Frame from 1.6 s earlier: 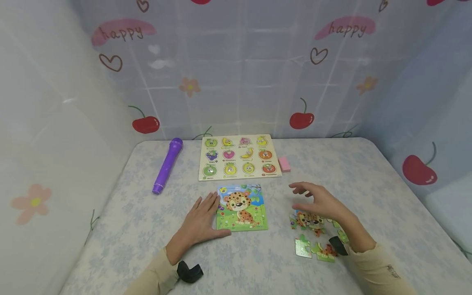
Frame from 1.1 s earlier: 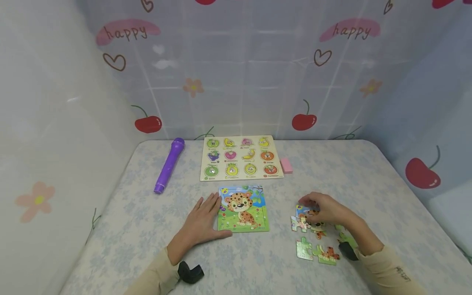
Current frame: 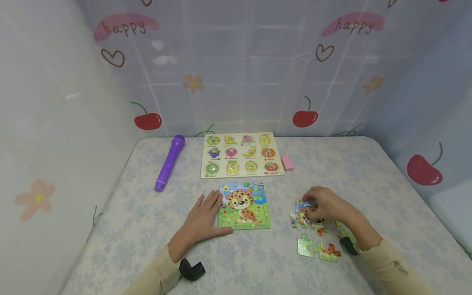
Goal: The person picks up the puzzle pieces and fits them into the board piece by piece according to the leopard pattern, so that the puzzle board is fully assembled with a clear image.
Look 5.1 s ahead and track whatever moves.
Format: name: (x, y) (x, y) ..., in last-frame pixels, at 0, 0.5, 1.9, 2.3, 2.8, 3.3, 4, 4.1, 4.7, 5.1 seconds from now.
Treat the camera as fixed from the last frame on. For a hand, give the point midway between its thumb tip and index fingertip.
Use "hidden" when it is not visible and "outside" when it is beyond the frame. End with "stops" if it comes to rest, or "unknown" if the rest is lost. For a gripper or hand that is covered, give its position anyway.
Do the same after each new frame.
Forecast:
blue corner puzzle piece with leopard ear: (302, 206) (303, 203) (263, 195) (243, 195) (230, 192) stops
right hand: (306, 208) (305, 205) (268, 196) (246, 196) (235, 195) (232, 194) (231, 193) (231, 193) (228, 193) (236, 195)

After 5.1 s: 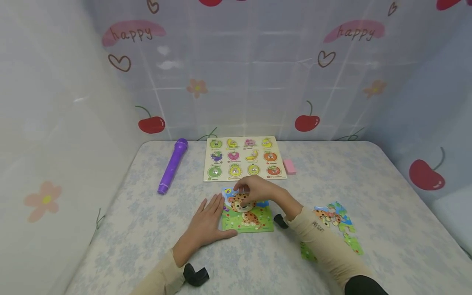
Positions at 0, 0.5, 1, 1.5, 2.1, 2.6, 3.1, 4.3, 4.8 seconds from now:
puzzle piece with leopard forehead: (322, 211) (322, 211) (322, 211) (322, 211) (323, 212) (322, 213) (321, 210) (317, 206) (310, 203)
right hand: (239, 198) (258, 200) (287, 200) (311, 208) (325, 216) (326, 215) (326, 213) (322, 209) (315, 205)

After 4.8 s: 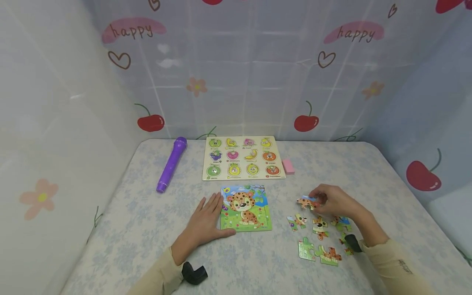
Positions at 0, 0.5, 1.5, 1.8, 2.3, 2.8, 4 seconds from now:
puzzle piece with leopard forehead: (308, 202) (295, 200) (258, 197) (252, 196) (246, 195) (241, 194) (241, 195)
right hand: (313, 205) (300, 202) (266, 199) (261, 199) (253, 197) (248, 196) (246, 197)

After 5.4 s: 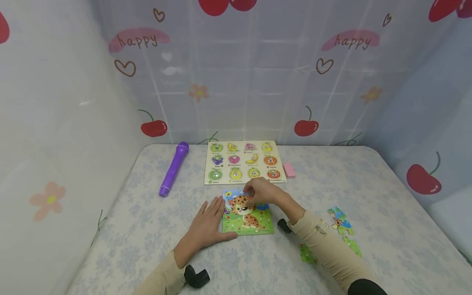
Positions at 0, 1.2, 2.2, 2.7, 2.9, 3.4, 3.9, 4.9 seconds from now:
right hand: (245, 200) (281, 210) (333, 213) (338, 215) (340, 215) (340, 217) (341, 219) (342, 222)

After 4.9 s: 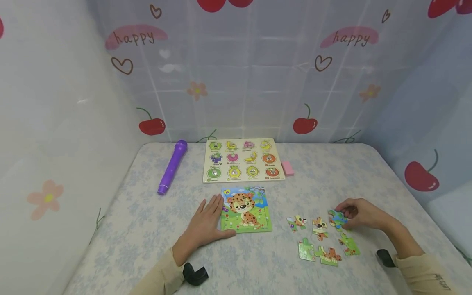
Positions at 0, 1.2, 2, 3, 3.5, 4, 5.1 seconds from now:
blue corner puzzle piece with foliage: (337, 217) (323, 209) (291, 201) (259, 195) stops
right hand: (340, 220) (325, 210) (293, 201) (261, 197) stops

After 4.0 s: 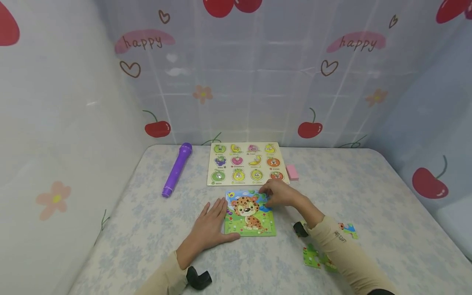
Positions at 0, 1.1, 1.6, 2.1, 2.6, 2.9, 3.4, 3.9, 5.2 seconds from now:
right hand: (264, 201) (263, 200) (263, 200) (266, 197) (272, 199) (279, 203) (295, 219) (305, 228) (307, 231)

